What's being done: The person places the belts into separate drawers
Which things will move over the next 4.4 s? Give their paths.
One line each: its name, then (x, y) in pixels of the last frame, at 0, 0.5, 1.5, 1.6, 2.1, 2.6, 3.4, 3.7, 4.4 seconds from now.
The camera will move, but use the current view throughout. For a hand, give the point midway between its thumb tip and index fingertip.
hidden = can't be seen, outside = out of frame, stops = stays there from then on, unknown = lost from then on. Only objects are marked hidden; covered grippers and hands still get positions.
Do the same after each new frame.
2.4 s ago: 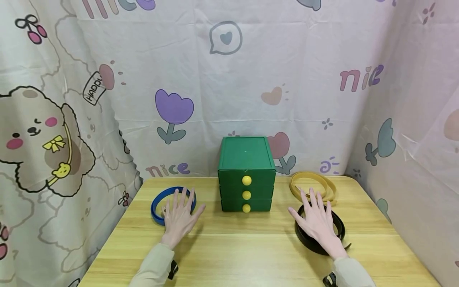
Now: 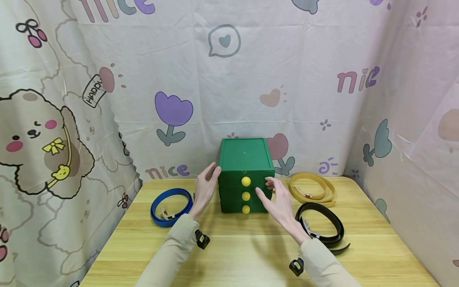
right hand: (257, 186) (249, 185) (241, 184) (241, 184) (240, 183) (240, 183) (240, 185) (240, 187) (241, 192)

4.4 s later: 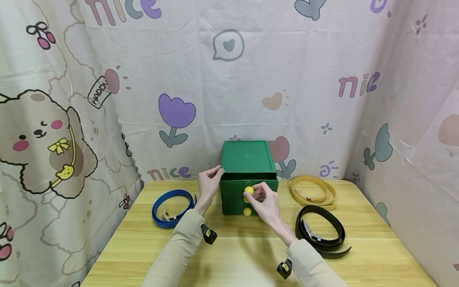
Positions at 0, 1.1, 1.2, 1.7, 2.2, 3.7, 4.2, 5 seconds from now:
green top drawer with yellow knob: (249, 187) (249, 191) (249, 192) (249, 193) (250, 195) (250, 200) (250, 202) (250, 204)
right hand: (243, 194) (244, 202) (244, 203) (245, 206) (246, 210) (246, 221) (247, 224) (247, 229)

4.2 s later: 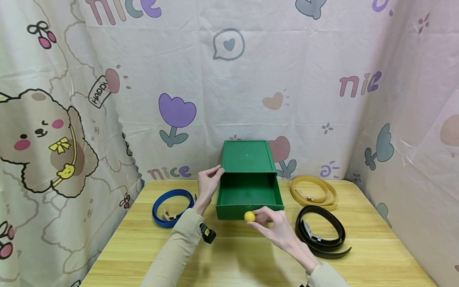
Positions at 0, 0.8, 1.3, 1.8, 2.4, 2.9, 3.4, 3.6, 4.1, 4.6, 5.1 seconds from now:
right hand: (247, 224) (247, 229) (247, 230) (250, 228) (270, 223) (296, 223) (308, 238) (311, 244) (313, 250) (316, 250) (319, 250)

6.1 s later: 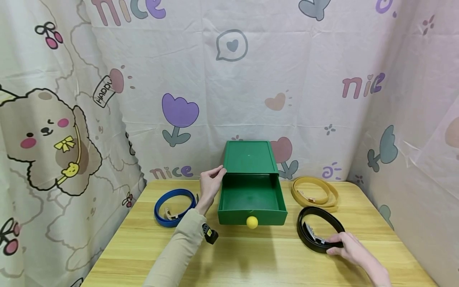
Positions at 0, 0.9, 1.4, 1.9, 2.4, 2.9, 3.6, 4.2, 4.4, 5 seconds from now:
coiled black belt: (321, 230) (321, 229) (321, 224) (322, 214) (320, 202) (313, 187) (306, 181) (287, 186) (277, 188) (262, 195)
right hand: (324, 251) (325, 249) (326, 243) (329, 234) (328, 220) (322, 205) (317, 198) (296, 201) (287, 203) (272, 206)

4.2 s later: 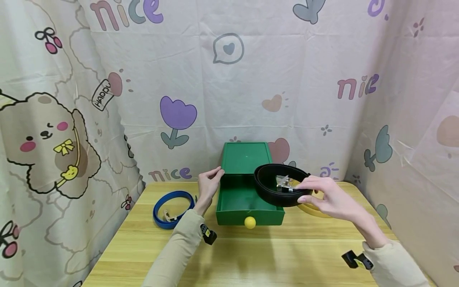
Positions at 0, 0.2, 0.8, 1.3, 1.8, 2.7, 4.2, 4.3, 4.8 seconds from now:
coiled black belt: (283, 185) (273, 187) (258, 194) (254, 193) (250, 193) stops
right hand: (293, 200) (284, 202) (269, 205) (262, 202) (255, 202) (253, 202) (253, 208) stops

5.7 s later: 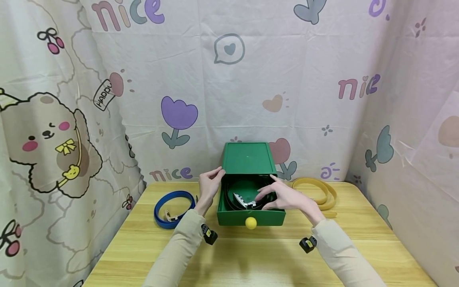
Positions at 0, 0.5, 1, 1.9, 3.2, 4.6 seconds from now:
right hand: (256, 207) (255, 201) (251, 197) (247, 219) (245, 229) (244, 220)

